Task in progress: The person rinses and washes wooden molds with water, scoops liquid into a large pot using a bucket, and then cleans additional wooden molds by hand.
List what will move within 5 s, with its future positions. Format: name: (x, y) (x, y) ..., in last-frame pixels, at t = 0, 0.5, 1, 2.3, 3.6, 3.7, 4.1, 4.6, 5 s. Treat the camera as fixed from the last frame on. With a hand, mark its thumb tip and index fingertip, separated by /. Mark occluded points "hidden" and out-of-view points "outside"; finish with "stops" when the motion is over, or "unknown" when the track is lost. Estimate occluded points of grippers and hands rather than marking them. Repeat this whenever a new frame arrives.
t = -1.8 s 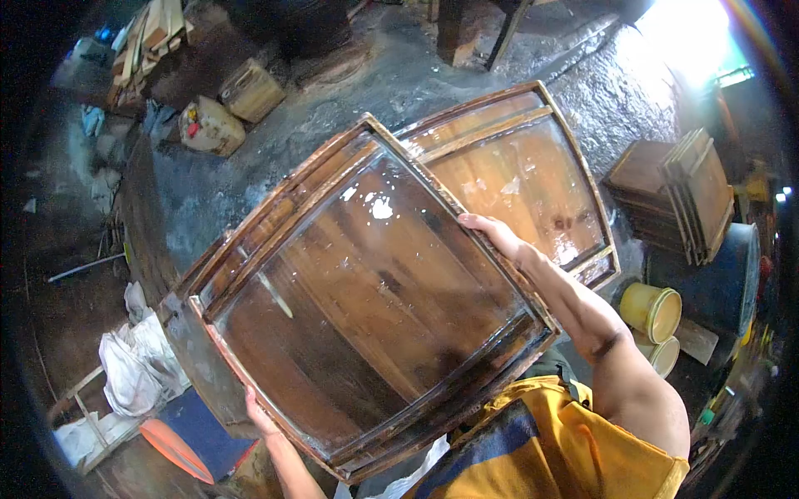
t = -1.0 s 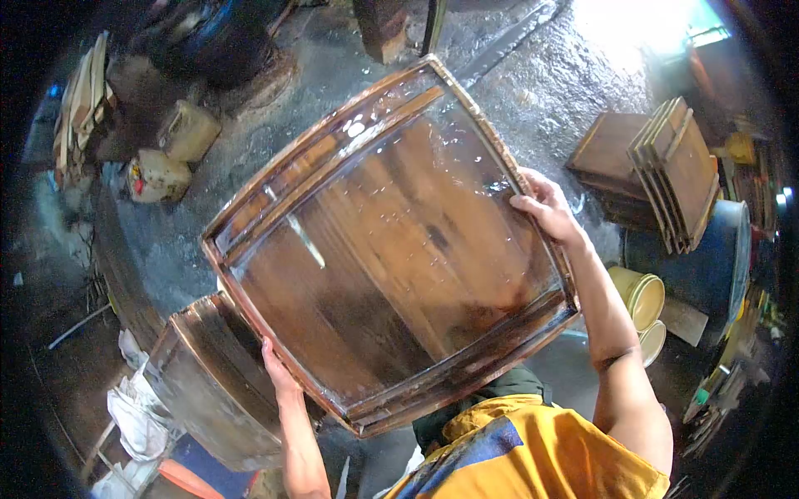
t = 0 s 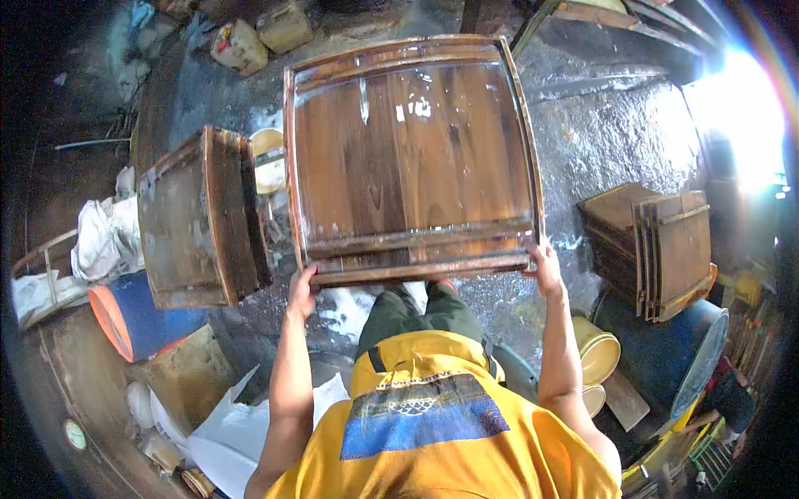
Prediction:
wet wooden mold tray: (409, 156) (411, 164) (416, 180) (409, 159) (389, 160) stops
wet wooden mold tray: (177, 222) (177, 222) (177, 222) (177, 222) (185, 238) (185, 241) (182, 251) (186, 261) (150, 277)
left hand: (312, 266)/(317, 266) (314, 273)/(319, 270) (313, 281)/(314, 277) (343, 276)/(327, 263) (235, 299)/(232, 294) (232, 299)/(228, 293) (230, 315)/(230, 308) (212, 349)/(220, 339) (175, 357)/(182, 346)
right hand: (530, 247)/(527, 237) (533, 258)/(529, 253) (531, 266)/(530, 264) (494, 252)/(512, 238) (204, 133)/(210, 124) (208, 130)/(210, 126) (209, 148)/(212, 151) (252, 195)/(252, 196) (174, 197)/(187, 198)

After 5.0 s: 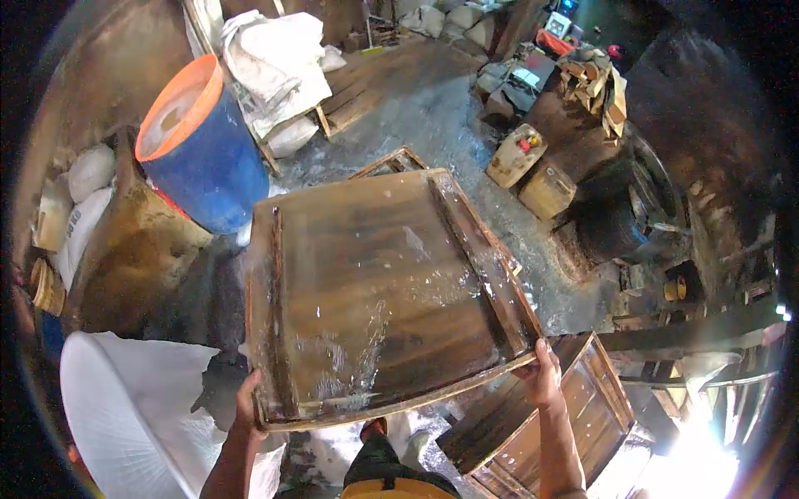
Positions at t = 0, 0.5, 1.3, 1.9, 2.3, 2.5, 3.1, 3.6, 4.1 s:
wet wooden mold tray: (381, 297) (390, 314) (463, 349) (463, 349) (456, 313) (455, 306) (506, 353) (577, 427) (613, 451)
left hand: (255, 372)/(275, 367) (296, 398)/(316, 396) (361, 437)/(351, 436) (322, 395)/(307, 386) (369, 224)/(359, 224) (367, 210)/(366, 220) (391, 237)/(397, 246) (508, 338)/(508, 340) (585, 388)/(579, 388)
right hand: (543, 340)/(527, 338) (543, 337)/(526, 333) (535, 489)/(541, 474) (493, 477)/(499, 460) (509, 389)/(501, 382) (515, 377)/(502, 372) (567, 399)/(549, 399) (605, 450)/(592, 447) (627, 467)/(622, 464)

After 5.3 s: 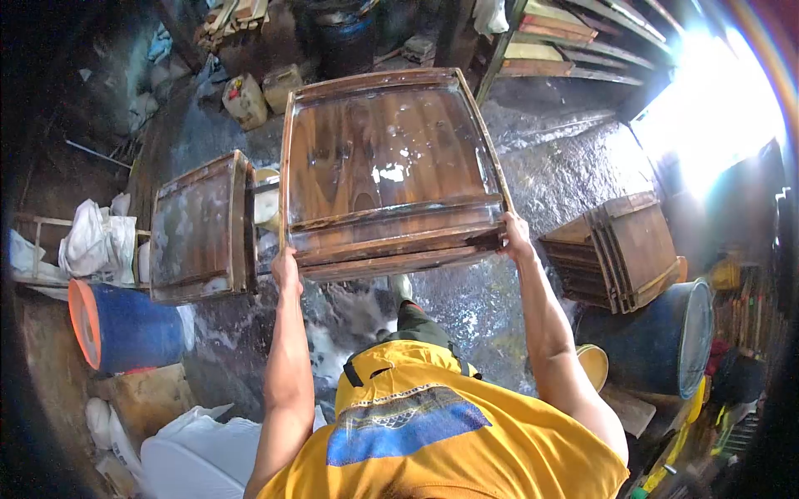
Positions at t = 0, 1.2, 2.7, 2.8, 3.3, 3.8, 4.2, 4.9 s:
wet wooden mold tray: (387, 162) (382, 160) (353, 165) (352, 150) stops
wet wooden mold tray: (196, 227) (196, 227) (196, 227) (196, 227) (187, 243) (196, 247) (181, 256) (139, 254)
left hand: (290, 248)/(294, 252) (327, 241)/(311, 224) (266, 218)/(251, 211) (233, 233)/(220, 232) (231, 286)/(231, 292) (226, 285)/(225, 288) (227, 329)/(227, 327) (177, 328)/(189, 323)
right hand: (503, 216)/(500, 219) (450, 217)/(461, 202) (389, 181)/(399, 176) (336, 175)/(343, 169) (230, 156)/(234, 145) (249, 145)/(256, 146) (260, 181)/(263, 183) (230, 181)/(234, 185)

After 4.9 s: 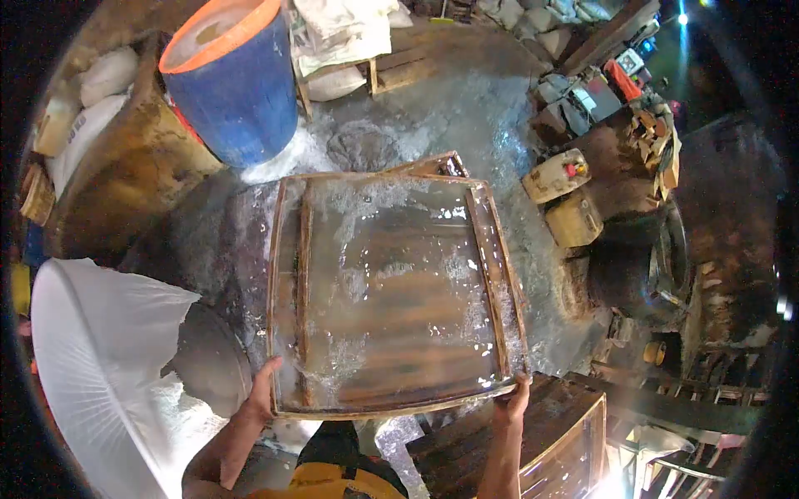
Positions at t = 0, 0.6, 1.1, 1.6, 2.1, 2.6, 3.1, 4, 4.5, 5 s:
wet wooden mold tray: (393, 293) (432, 335) (501, 419) (539, 495) (550, 412) (507, 309) (578, 395) outside outside outside
left hand: (278, 357)/(296, 361) (294, 374)/(314, 376) (374, 408)/(390, 401) (315, 428)/(303, 431) (361, 278)/(356, 263) (439, 228)/(436, 242) (439, 245)/(436, 252) (574, 445)/(564, 427) (572, 443)/(557, 436) outside
right hand: (521, 375)/(513, 368) (533, 369)/(515, 357) (545, 417)/(546, 402) outside (520, 409)/(519, 410) (491, 400)/(480, 392) (554, 431)/(534, 428) outside outside outside

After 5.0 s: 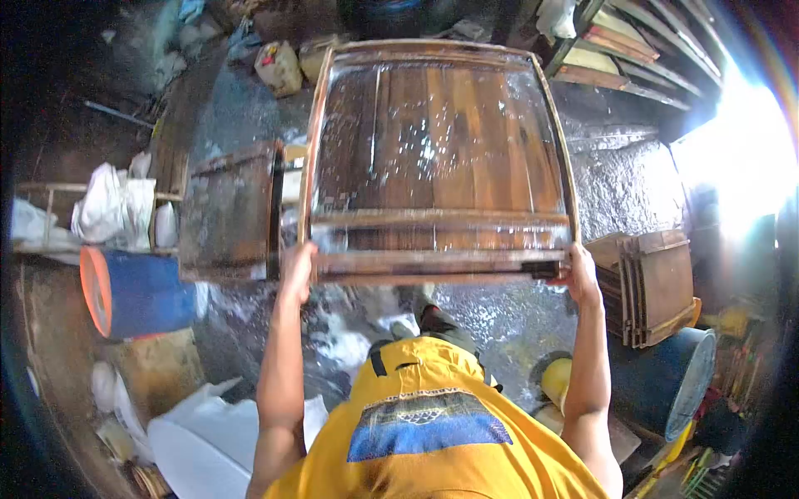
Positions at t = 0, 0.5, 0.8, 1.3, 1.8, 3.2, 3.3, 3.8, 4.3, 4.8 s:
wet wooden mold tray: (437, 156) (427, 173) (425, 177) (426, 170) (428, 157) (391, 150) (380, 133) stops
wet wooden mold tray: (228, 215) (228, 215) (228, 215) (228, 215) (228, 215) (228, 215) (228, 215) (228, 215) (219, 226) (214, 224)
left hand: (312, 248)/(313, 256) (307, 258)/(310, 262) (305, 260)/(308, 266) (305, 265)/(308, 271) (368, 251)/(338, 226) (311, 227)/(291, 218) (262, 207)/(250, 210) (202, 270)/(197, 277) (218, 277)/(225, 274) (219, 283)/(228, 277)
right hand: (571, 243)/(560, 248) (572, 250)/(558, 251) (571, 254)/(558, 254) (569, 262)/(559, 256) (508, 246)/(528, 229) (427, 138)/(430, 135) (343, 130)/(341, 123) (262, 207)/(272, 208) (249, 203)/(251, 205) (232, 194)/(235, 198)

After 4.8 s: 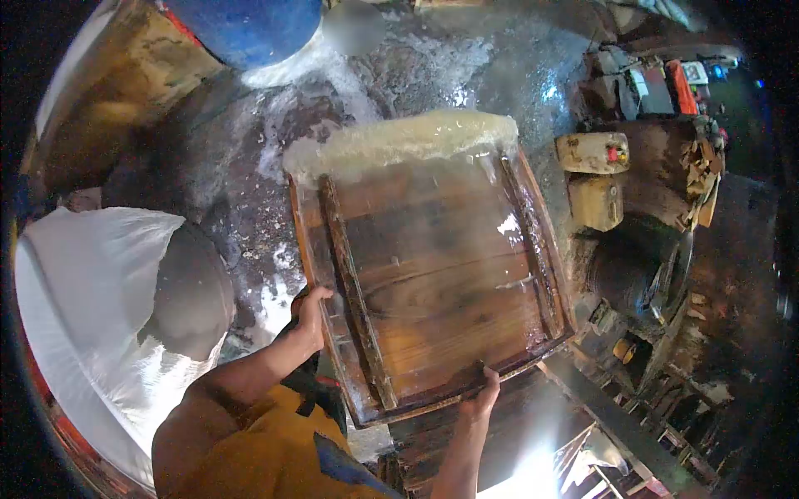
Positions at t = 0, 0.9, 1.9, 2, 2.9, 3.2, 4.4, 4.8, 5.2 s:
wet wooden mold tray: (431, 268) (442, 242) (434, 290) (432, 311) (512, 457) (506, 479) outside stops
left hand: (327, 291)/(339, 291) (335, 277)/(324, 267) (428, 160)/(424, 170) (433, 172)/(431, 182) (552, 457)/(553, 447) (539, 497)/(540, 487) outside outside outside
right hand: (489, 366)/(483, 364) (474, 344)/(463, 333) (475, 375)/(466, 358) (488, 389)/(479, 370) outside outside outside outside outside

